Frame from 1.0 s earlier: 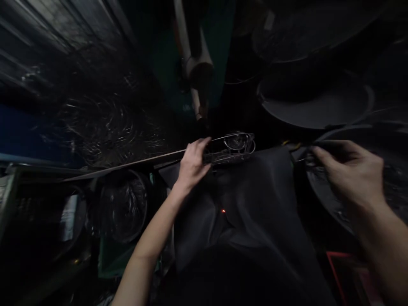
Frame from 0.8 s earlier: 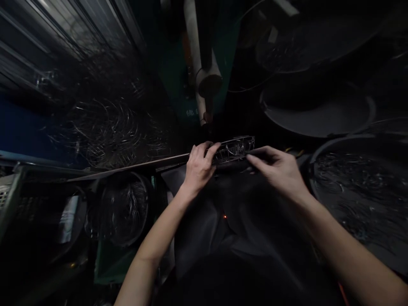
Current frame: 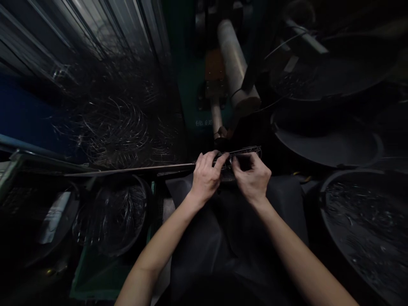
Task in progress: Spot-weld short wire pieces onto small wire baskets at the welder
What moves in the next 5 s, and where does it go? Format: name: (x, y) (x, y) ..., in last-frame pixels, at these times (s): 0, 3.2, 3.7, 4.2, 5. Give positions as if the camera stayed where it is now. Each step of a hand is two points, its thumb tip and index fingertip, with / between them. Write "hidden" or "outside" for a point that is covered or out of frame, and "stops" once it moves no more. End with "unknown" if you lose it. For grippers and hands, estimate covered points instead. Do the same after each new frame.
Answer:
small oval wire basket: (235, 159) (229, 178) (234, 177) (242, 168) (242, 179)
short wire piece: hidden hidden hidden (238, 178) (238, 187)
left hand: (217, 167)/(226, 153) (212, 186)/(208, 163) (213, 182)/(213, 159) (223, 176)/(227, 158) (223, 190)/(229, 163)

